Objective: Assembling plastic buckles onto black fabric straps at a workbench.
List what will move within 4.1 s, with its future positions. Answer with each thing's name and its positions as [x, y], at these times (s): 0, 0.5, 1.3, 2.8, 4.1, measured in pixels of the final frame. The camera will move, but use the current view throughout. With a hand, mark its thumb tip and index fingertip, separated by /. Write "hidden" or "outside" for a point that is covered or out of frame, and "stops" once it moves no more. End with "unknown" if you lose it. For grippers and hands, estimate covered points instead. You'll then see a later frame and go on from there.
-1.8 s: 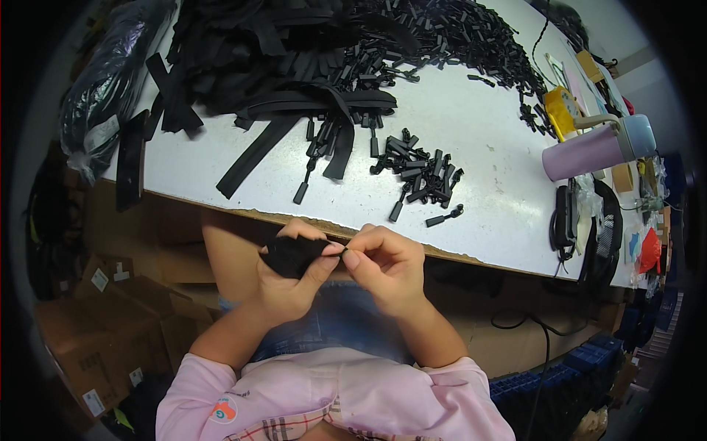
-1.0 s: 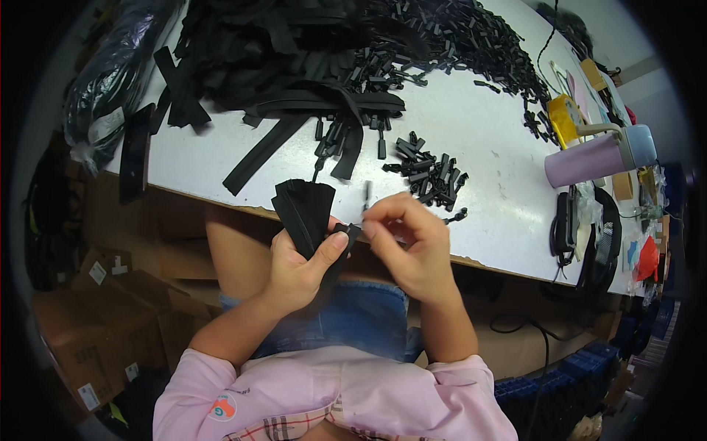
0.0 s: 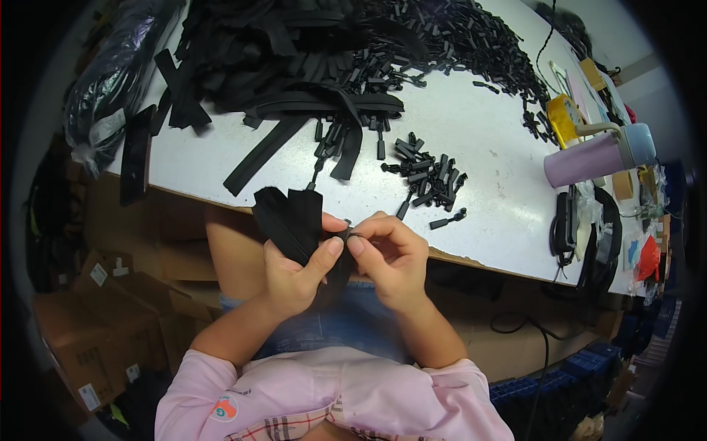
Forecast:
small bundle of black fabric straps: [295, 226] [297, 224] [295, 228] [301, 238] [308, 239]
left hand: [335, 241]/[335, 221] [337, 244]/[345, 228] [336, 245]/[343, 228] [341, 260]/[339, 245] [341, 261]/[342, 253]

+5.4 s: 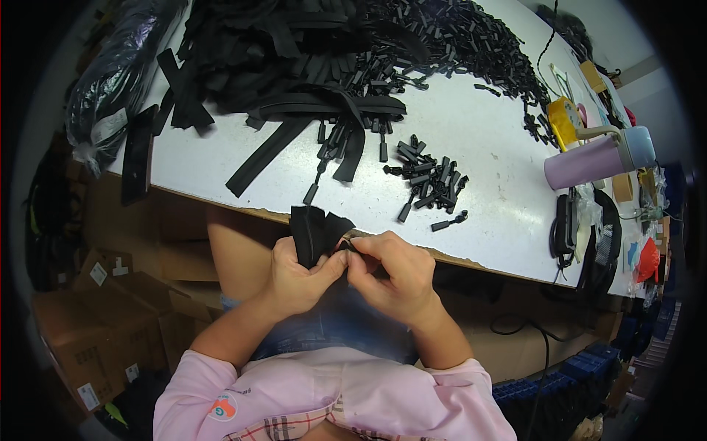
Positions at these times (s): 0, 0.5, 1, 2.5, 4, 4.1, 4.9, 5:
small bundle of black fabric straps: [316, 235] [319, 258] [319, 239] [316, 238] [309, 109] [309, 109] [267, 85] [332, 87]
black fabric strap: [355, 127] [355, 127] [355, 127] [355, 127] [396, 151] [387, 154] [325, 137] [327, 155]
left hand: [343, 253]/[344, 249] [345, 259]/[344, 252] [344, 258]/[340, 251] [342, 259]/[343, 249] [302, 126]/[292, 107] [302, 127]/[292, 107] [265, 87]/[274, 65] [327, 103]/[348, 104]
right hand: [355, 253]/[360, 243] [359, 263]/[358, 252] [355, 256]/[359, 246] [359, 255]/[359, 242] [413, 117]/[412, 113] [400, 120]/[400, 115] [388, 152]/[386, 140] [379, 166]/[378, 153]

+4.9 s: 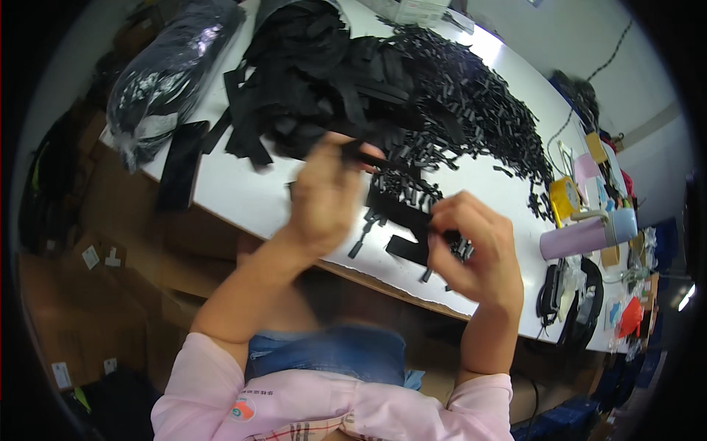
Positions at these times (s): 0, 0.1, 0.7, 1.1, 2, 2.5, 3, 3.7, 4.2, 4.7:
small bundle of black fabric straps: [356, 157] [405, 173] [313, 208] hidden hidden hidden hidden hidden hidden hidden
thick bundle of black fabric straps: hidden hidden hidden hidden [369, 76] [396, 136] [331, 64] [361, 229] [346, 273] [310, 268]
black fabric strap: [403, 218] [407, 236] [322, 206] hidden hidden hidden hidden hidden hidden hidden
left hand: [354, 159]/[363, 140] [401, 186]/[413, 188] [334, 223]/[342, 216] [196, 204]/[216, 211] [367, 96]/[346, 46] [366, 145]/[385, 82] [377, 38]/[379, 38] [375, 193]/[379, 176] [357, 244]/[364, 231] [306, 206]/[315, 193]
right hand: [440, 234]/[444, 228] [435, 245]/[440, 239] [334, 209]/[340, 208] [239, 132]/[217, 111] [370, 67]/[356, 61] [435, 94]/[404, 93] [573, 135]/[548, 111] [397, 279]/[462, 215] [356, 319]/[376, 270] [351, 320]/[354, 299]

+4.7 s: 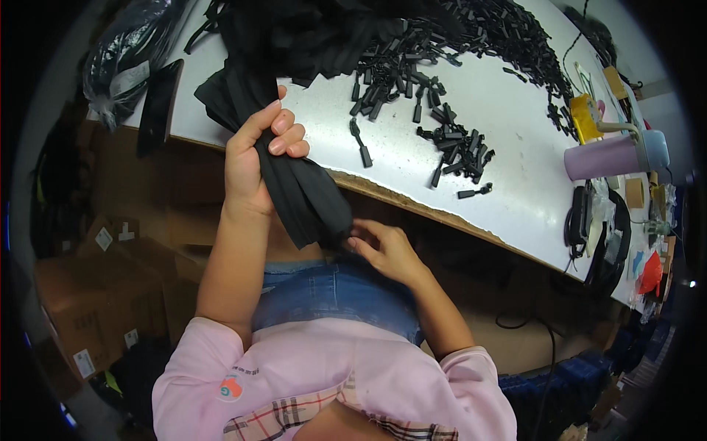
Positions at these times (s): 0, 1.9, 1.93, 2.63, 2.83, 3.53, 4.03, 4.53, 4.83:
thick bundle of black fabric straps: [285, 176] [376, 179] [386, 187] [355, 185] [367, 194] [320, 219] [324, 186] [332, 193] [338, 193]
small pile of black plastic buckles: [460, 149] [460, 149] [460, 149] [433, 136] stops
black plastic buckle: [475, 192] [475, 192] [475, 192] [475, 192] [475, 192] [475, 192] [455, 192] [388, 202] [388, 211]
left hand: [272, 106]/[281, 90] [382, 244]/[389, 221] [382, 257]/[391, 233] [379, 229]/[388, 223] [382, 240]/[390, 230] [380, 236]/[381, 221] [365, 207]/[366, 203] [378, 221]/[373, 209] [376, 224]/[373, 209]
right hand: [352, 245]/[355, 220] [375, 209]/[430, 145] [378, 208]/[433, 143] [419, 183]/[461, 147] [397, 212]/[419, 181] [386, 233]/[385, 232] [461, 174]/[470, 171] [396, 220]/[394, 210] [396, 218]/[391, 208]

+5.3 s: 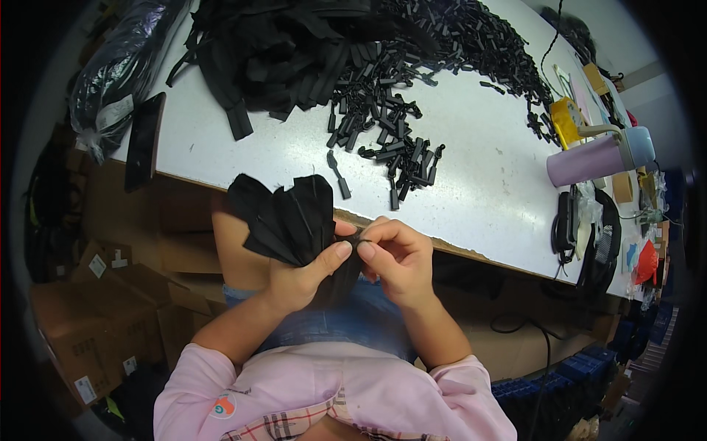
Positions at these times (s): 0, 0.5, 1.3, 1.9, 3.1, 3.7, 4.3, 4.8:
thick bundle of black fabric straps: [295, 225] [297, 229] [286, 217] [303, 212] [302, 209] [304, 206] [312, 216] [311, 215]
black plastic buckle: hidden hidden hidden hidden hidden [409, 174] [360, 222] [355, 222]
left hand: [344, 248]/[344, 226] [345, 250]/[351, 231] [326, 236]/[325, 230] [332, 245]/[329, 229] [337, 234]/[339, 222] [340, 230]/[339, 217] [355, 235]/[351, 223] [350, 239]/[350, 222]
right hand: [362, 247]/[364, 242] [358, 250]/[359, 248] [336, 262]/[343, 256] [336, 236]/[339, 217] [428, 190]/[435, 187] [416, 180]/[417, 174] [375, 236]/[372, 226] [367, 233]/[362, 222]

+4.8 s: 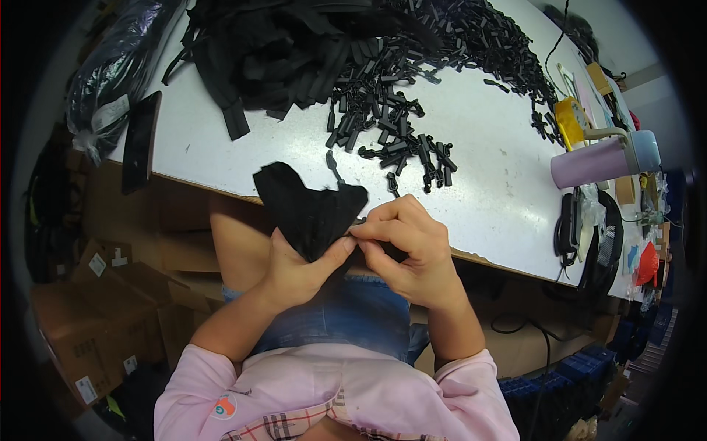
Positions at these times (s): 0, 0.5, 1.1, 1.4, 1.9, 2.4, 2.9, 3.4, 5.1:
thick bundle of black fabric straps: [310, 218] [304, 220] [302, 224] [301, 230] [300, 223] [306, 223] [297, 227] [260, 208] [320, 218]
black plastic buckle: [356, 226] [359, 242] [356, 238] [354, 242] hidden hidden hidden hidden hidden
left hand: [350, 243]/[350, 226] [343, 246]/[349, 226] [343, 248]/[351, 228] [342, 249]/[345, 227] [343, 255]/[341, 232] [339, 252]/[340, 231] [341, 258]/[339, 239] [311, 223]/[307, 218] [345, 253]/[350, 246]
right hand: [368, 237]/[362, 227] [363, 249]/[366, 244] [356, 246]/[359, 245] [353, 252]/[350, 251] [351, 250]/[357, 241] [350, 249]/[351, 235] [352, 253]/[352, 237] [320, 277]/[336, 272] [353, 252]/[357, 237]

